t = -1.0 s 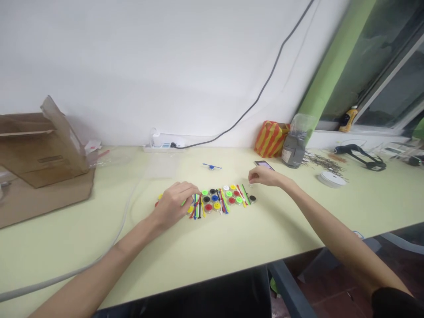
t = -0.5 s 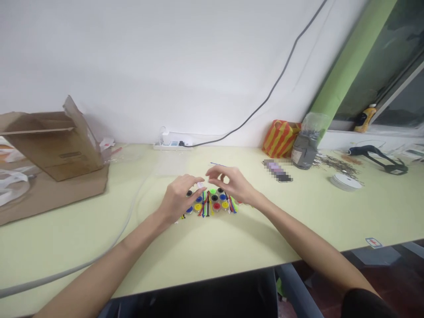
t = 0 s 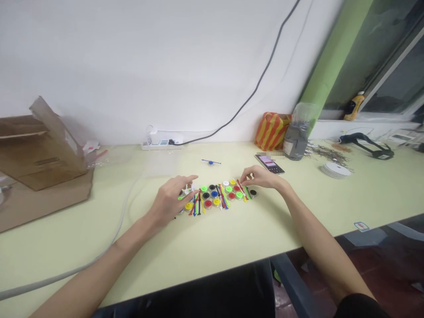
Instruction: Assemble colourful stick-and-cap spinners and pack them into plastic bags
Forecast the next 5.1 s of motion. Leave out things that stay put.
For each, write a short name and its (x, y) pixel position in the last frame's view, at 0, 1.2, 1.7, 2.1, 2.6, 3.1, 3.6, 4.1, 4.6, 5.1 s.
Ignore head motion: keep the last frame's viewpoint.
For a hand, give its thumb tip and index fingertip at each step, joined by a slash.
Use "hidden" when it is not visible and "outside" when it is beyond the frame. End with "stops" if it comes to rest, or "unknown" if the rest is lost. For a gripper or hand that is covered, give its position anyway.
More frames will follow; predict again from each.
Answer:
white cap: (187, 189) (192, 188) (193, 191) (193, 194) (190, 190) (214, 172) (209, 166) stops
white stick: (242, 188) (194, 186) (191, 192) (192, 195) (189, 190) (211, 172) (209, 165) stops
left hand: (196, 191)/(198, 180) (197, 191)/(194, 186) (199, 192)/(196, 189) (196, 194)/(198, 194) (197, 192)/(195, 187) (184, 184)/(187, 169) (185, 185)/(190, 174) (188, 187)/(194, 179) stops
right hand: (243, 184)/(241, 185) (198, 183)/(201, 187) (197, 187)/(201, 188) (193, 192)/(203, 191) (192, 188)/(195, 190) (213, 169)/(214, 170) (226, 168)/(224, 169) (235, 181)/(232, 182) (235, 181)/(234, 183) (238, 171)/(234, 174)

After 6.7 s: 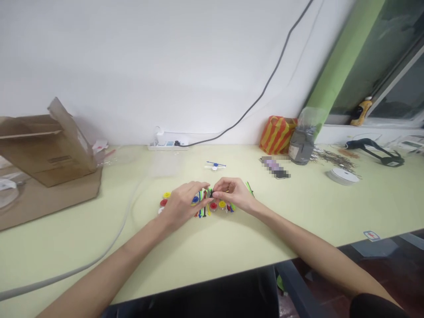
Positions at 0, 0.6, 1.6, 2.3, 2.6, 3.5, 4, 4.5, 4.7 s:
black cap: (211, 193) (204, 189) (205, 188) (204, 186) (203, 184) (211, 189) (211, 191) (204, 181) (208, 167)
black stick: (251, 189) (251, 189) (254, 183) (255, 176) (227, 167) (211, 188) (209, 189) (203, 181) (206, 166)
left hand: (211, 198)/(210, 188) (203, 193)/(208, 187) (204, 193)/(208, 185) (203, 190)/(205, 185) (204, 189)/(205, 183) (210, 195)/(214, 189) (210, 197)/(214, 191) (205, 188)/(206, 181) (197, 181)/(195, 164)
right hand: (213, 196)/(215, 194) (251, 181)/(256, 183) (261, 186)/(260, 185) (261, 180)/(260, 180) (237, 167)/(236, 168) (216, 185)/(222, 192) (214, 187)/(219, 197) (207, 183)/(206, 184) (210, 169)/(209, 169)

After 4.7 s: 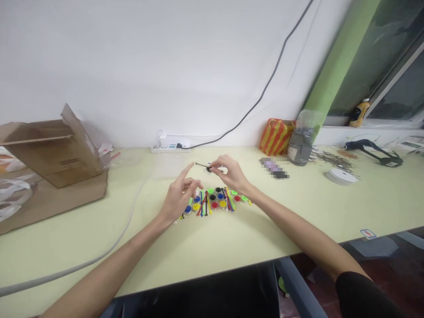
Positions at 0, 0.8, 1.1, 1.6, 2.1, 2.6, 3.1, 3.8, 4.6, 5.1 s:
black cap: (209, 168) (218, 174) stops
black stick: (207, 167) (214, 174) stops
yellow cap: (238, 185) (238, 185) (238, 185) (211, 185) (206, 181) (203, 180) (205, 184) (205, 185) (205, 189) (205, 190)
yellow stick: (248, 195) (248, 195) (248, 195) (248, 195) (248, 195) (248, 195) (249, 192) (248, 170) (202, 187) (201, 187)
left hand: (199, 181)/(197, 166) (195, 188)/(201, 173) (196, 189)/(204, 178) (209, 192)/(212, 180) (208, 188)/(206, 182) (207, 183)/(205, 180) (210, 187)/(206, 185) (211, 190)/(208, 185) (212, 194)/(213, 190) (211, 193)/(210, 191)
right hand: (211, 170)/(209, 170) (240, 180)/(236, 181) (240, 183)/(238, 184) (211, 184)/(211, 186) (248, 184)/(248, 185) (253, 191)/(254, 191) (250, 190)/(251, 191) (249, 174)/(251, 176) (206, 184)/(215, 183) (204, 187)/(210, 186)

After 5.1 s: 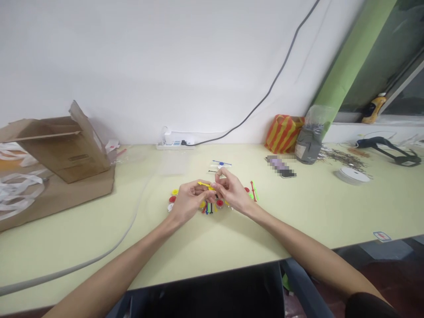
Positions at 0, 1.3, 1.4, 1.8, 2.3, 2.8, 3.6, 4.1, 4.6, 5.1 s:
yellow cap: (211, 187) (222, 171) stops
yellow stick: (207, 185) (221, 170) stops
red cap: (247, 189) (247, 189) (247, 189) (240, 177) (214, 185) (215, 186) (214, 185) (215, 188) (213, 185) (221, 176)
red stick: (254, 191) (254, 191) (254, 191) (254, 191) (254, 191) (254, 191) (223, 177) (215, 184) (213, 182) (217, 176)
left hand: (216, 190)/(215, 189) (204, 179)/(201, 168) (207, 180)/(204, 170) (212, 184)/(213, 174) (218, 192)/(217, 186) (217, 192)/(217, 187) (217, 192)/(217, 185) (218, 193)/(220, 188) (216, 191)/(218, 186) (201, 178)/(200, 164)
right hand: (210, 185)/(215, 183) (237, 174)/(235, 177) (246, 182)/(244, 184) (241, 179)/(240, 181) (241, 180)/(239, 182) (253, 188)/(251, 191) (221, 177)/(223, 182) (219, 185)/(223, 193) (213, 184)/(217, 184) (221, 175)/(221, 175)

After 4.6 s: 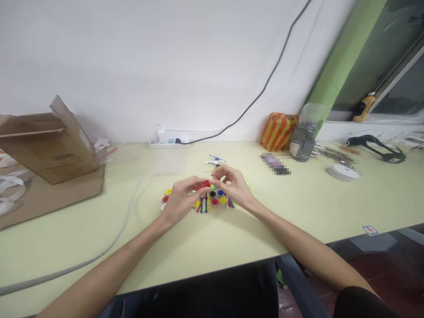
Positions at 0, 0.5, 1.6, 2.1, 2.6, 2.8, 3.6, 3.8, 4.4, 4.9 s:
red cap: (207, 184) (216, 174) stops
red stick: (205, 181) (212, 174) stops
green cap: hidden hidden (232, 176) (203, 181) (202, 181) (203, 182) (202, 186) (201, 190) (208, 187) (238, 171)
green stick: (250, 188) (250, 188) (250, 188) (250, 188) (251, 183) (238, 169) (197, 187) (198, 190) (205, 191) (236, 170)
left hand: (211, 190)/(212, 185) (195, 177)/(194, 163) (208, 187)/(210, 173) (209, 187)/(204, 179) (209, 185)/(207, 180) (210, 188)/(206, 180) (210, 191)/(210, 186) (209, 192)/(208, 190) (211, 193)/(204, 176) (172, 161)/(173, 155)
right hand: (207, 183)/(212, 183) (216, 174)/(216, 174) (233, 176)/(233, 178) (243, 178)/(238, 179) (254, 178)/(253, 181) (244, 168)/(243, 169) (205, 184)/(212, 190) (201, 187)/(212, 191) (207, 187)/(208, 187) (239, 168)/(239, 170)

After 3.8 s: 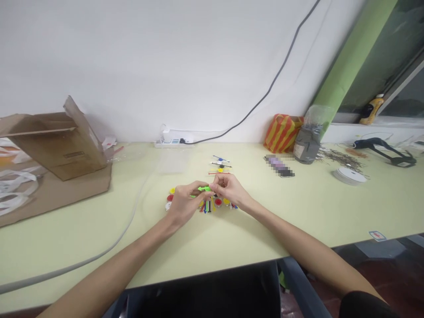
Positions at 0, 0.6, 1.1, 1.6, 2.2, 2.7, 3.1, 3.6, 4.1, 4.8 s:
green cap: (207, 189) (214, 186) (242, 172) (241, 171) (241, 171) (241, 171) (241, 171) (242, 171) (243, 170) (181, 179)
green stick: (204, 189) (210, 190) (240, 171) (241, 171) (241, 171) (241, 171) (241, 171) (242, 170) (243, 169) (182, 179)
clear plastic bag: (173, 160) (173, 160) (173, 160) (174, 162) (203, 153) (200, 165) (210, 178) (203, 170) (190, 166) (185, 165)
left hand: (213, 192)/(212, 190) (215, 192)/(208, 176) (176, 161)/(177, 155) (176, 164)/(175, 163) (195, 164)/(192, 145) (183, 168)/(183, 172) (189, 177)/(205, 163) (190, 181)/(197, 157) (188, 176)/(187, 153) (191, 175)/(184, 152)
right hand: (206, 186)/(216, 190) (212, 186)/(213, 187) (243, 168)/(243, 171) (249, 160)/(246, 161) (207, 161)/(202, 147) (206, 176)/(202, 173) (199, 188)/(188, 185) (220, 177)/(209, 175) (250, 170)/(250, 173) (206, 154)/(203, 155)

